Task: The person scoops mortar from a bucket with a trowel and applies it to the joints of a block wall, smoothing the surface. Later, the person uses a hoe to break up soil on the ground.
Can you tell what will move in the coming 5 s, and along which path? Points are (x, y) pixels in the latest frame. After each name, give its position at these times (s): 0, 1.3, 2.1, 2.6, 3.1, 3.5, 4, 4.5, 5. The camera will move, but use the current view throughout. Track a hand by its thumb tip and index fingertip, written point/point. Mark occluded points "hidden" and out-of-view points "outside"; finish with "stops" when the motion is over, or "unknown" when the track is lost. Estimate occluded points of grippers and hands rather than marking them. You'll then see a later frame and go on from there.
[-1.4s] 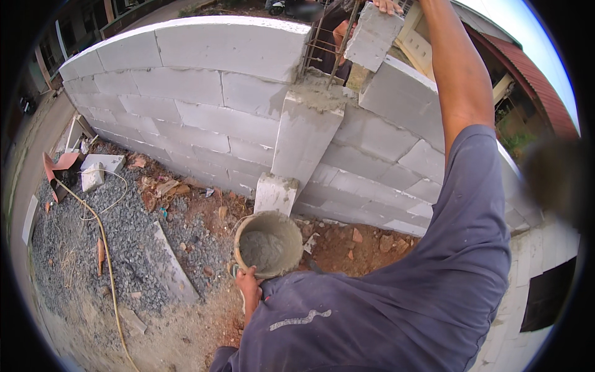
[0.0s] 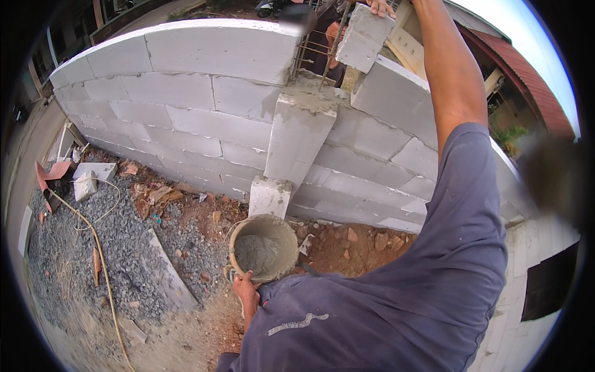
trowel with wooden handle: hidden hidden hidden (346, 121) (330, 113) (333, 114) (332, 109) (327, 156) (274, 237)
left hand: (250, 272)/(247, 272) (249, 273)/(246, 274) (242, 275)/(238, 274) (244, 278)/(240, 276) (248, 280)/(243, 279) (248, 279)/(244, 278) (250, 279)/(246, 277) (251, 278)/(247, 281) (257, 284)/(255, 284)
right hand: outside outside outside (347, 121)/(343, 124) (328, 116)/(327, 120) (330, 111)/(329, 116) (332, 101)/(330, 105) (325, 180)/(321, 171) (287, 241)/(286, 239)

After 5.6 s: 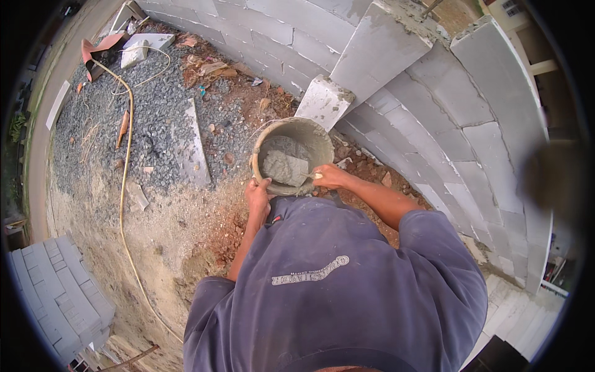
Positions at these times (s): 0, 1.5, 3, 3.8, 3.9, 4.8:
trowel with wooden handle: (295, 172) (421, 29) (424, 24) (421, 14) stops
right hand: (315, 183)/(316, 176) (426, 29)/(420, 35) (437, 52)/(439, 42) (435, 40)/(436, 29) stops

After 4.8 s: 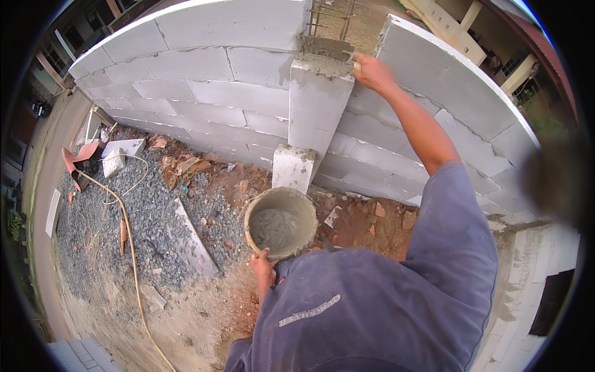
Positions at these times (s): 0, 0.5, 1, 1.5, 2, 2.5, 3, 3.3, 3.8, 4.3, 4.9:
mortar bucket: (281, 223) (282, 219) (290, 227) (282, 222) (257, 210) (218, 221) (196, 255) (193, 254) (196, 236) (205, 225) (205, 230)
trowel with wooden handle: (337, 53) (302, 198) (294, 216) (305, 214) (330, 112) (313, 59) (310, 49) (317, 49) (297, 77) (308, 190) outside
left hand: (267, 249)/(263, 248) (265, 247)/(261, 246) (273, 251)/(270, 252) (267, 246)/(263, 246) (244, 227)/(240, 224) (212, 238)/(208, 237) (194, 270)/(193, 270) (192, 271)/(190, 269) (189, 255)/(189, 252) (192, 241)/(194, 240) (196, 245)/(197, 244)
right hand: (357, 70)/(357, 58) (320, 208)/(320, 200) (311, 223)/(310, 222) (315, 230)/(314, 225) (316, 132)/(315, 122) (299, 62)/(301, 63) (301, 50)/(300, 54) (304, 49)/(302, 53) (284, 96)/(286, 91) (290, 207)/(297, 205) (310, 24)/(325, 24)

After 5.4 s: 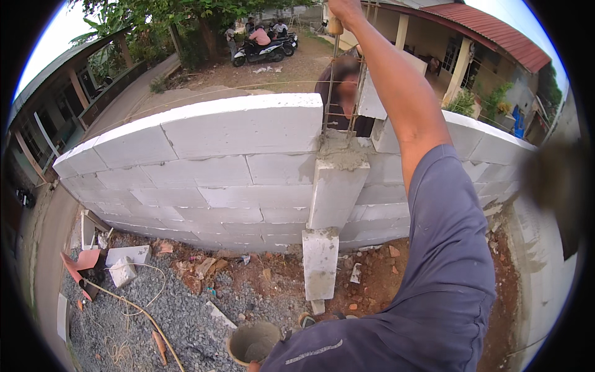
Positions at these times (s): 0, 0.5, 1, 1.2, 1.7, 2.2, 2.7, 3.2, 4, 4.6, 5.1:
mortar bucket: (254, 343) (254, 340) (254, 336) (254, 336) (259, 343) (260, 341) (261, 339) (263, 341) (257, 344) (284, 359) (304, 371)
trowel with wooden handle: (335, 20) outside (343, 28) hidden hidden hidden hidden hidden (394, 202) (381, 199) (383, 192)
left hand: (258, 346)/(257, 345) (260, 328)/(259, 326) (259, 358)/(256, 356) (255, 355)/(254, 355) (269, 362)/(261, 362) (263, 359)/(262, 361) (262, 357)/(262, 357) (265, 359)/(264, 358) (259, 362)/(255, 363) outside (303, 363)/(302, 362)
right hand: outside outside outside outside outside outside outside outside (387, 182)/(389, 172) (374, 182)/(372, 172) (378, 174)/(376, 165)

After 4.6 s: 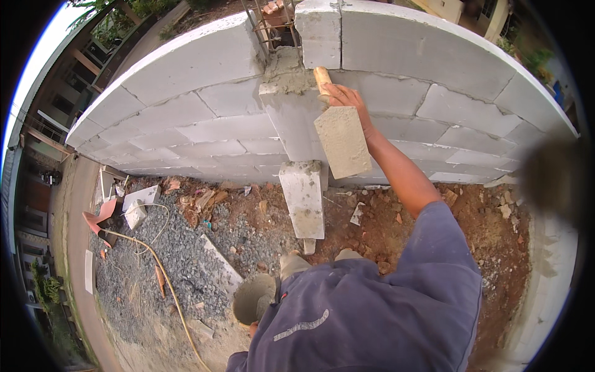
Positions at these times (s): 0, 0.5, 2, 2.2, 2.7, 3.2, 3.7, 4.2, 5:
mortar bucket: (255, 299) (272, 315) (268, 308) (272, 305) (252, 268) (267, 223) (274, 222) (256, 224) (231, 250)
trowel with wooden handle: (338, 128) (331, 119) (338, 89) (353, 160) (389, 235) (318, 223) (295, 232) (268, 241) (287, 99)
left hand: (254, 315)/(257, 314) (271, 306)/(272, 306) (273, 312)/(272, 311) (273, 316)/(271, 315) (248, 293)/(244, 291) (246, 243)/(243, 244) (250, 230)/(242, 234) (231, 239)/(224, 242) (212, 267)/(207, 270)
right hand: (328, 105)/(325, 93) (321, 95)/(317, 82) (332, 76)/(330, 57) (340, 152)/(344, 127) (390, 249)/(398, 247) (335, 244)/(341, 232) (293, 242)/(300, 240) (279, 253)/(285, 253) (296, 98)/(285, 106)

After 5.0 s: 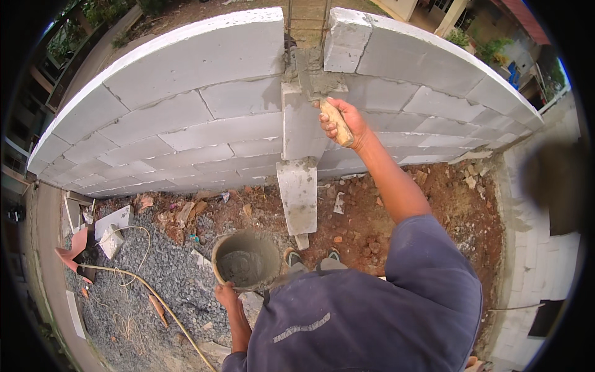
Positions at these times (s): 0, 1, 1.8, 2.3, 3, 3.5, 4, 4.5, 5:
mortar bucket: (246, 260) (245, 246) (332, 201) (407, 198) (492, 199) (506, 188) (497, 165) (482, 157) (480, 160)
trowel with wooden handle: (319, 100) (406, 268) (405, 294) (456, 262) (491, 211) (496, 195) (502, 173) (517, 193) (499, 165)
left hand: (230, 283)/(226, 287) (234, 263)/(229, 258) (317, 205)/(315, 202) (399, 192)/(396, 188) (487, 184)/(488, 182) (502, 175)/(503, 174) (492, 155)/(492, 152) (481, 148)/(479, 146) (483, 152)/(481, 150)
right hand: (329, 100)/(315, 107) (390, 269)/(390, 273) (397, 298)/(397, 301) (450, 267)/(448, 269) (493, 224)/(492, 224) (499, 200)/(494, 203) (502, 178)/(499, 180) (515, 193)/(513, 192) (497, 161)/(495, 164)

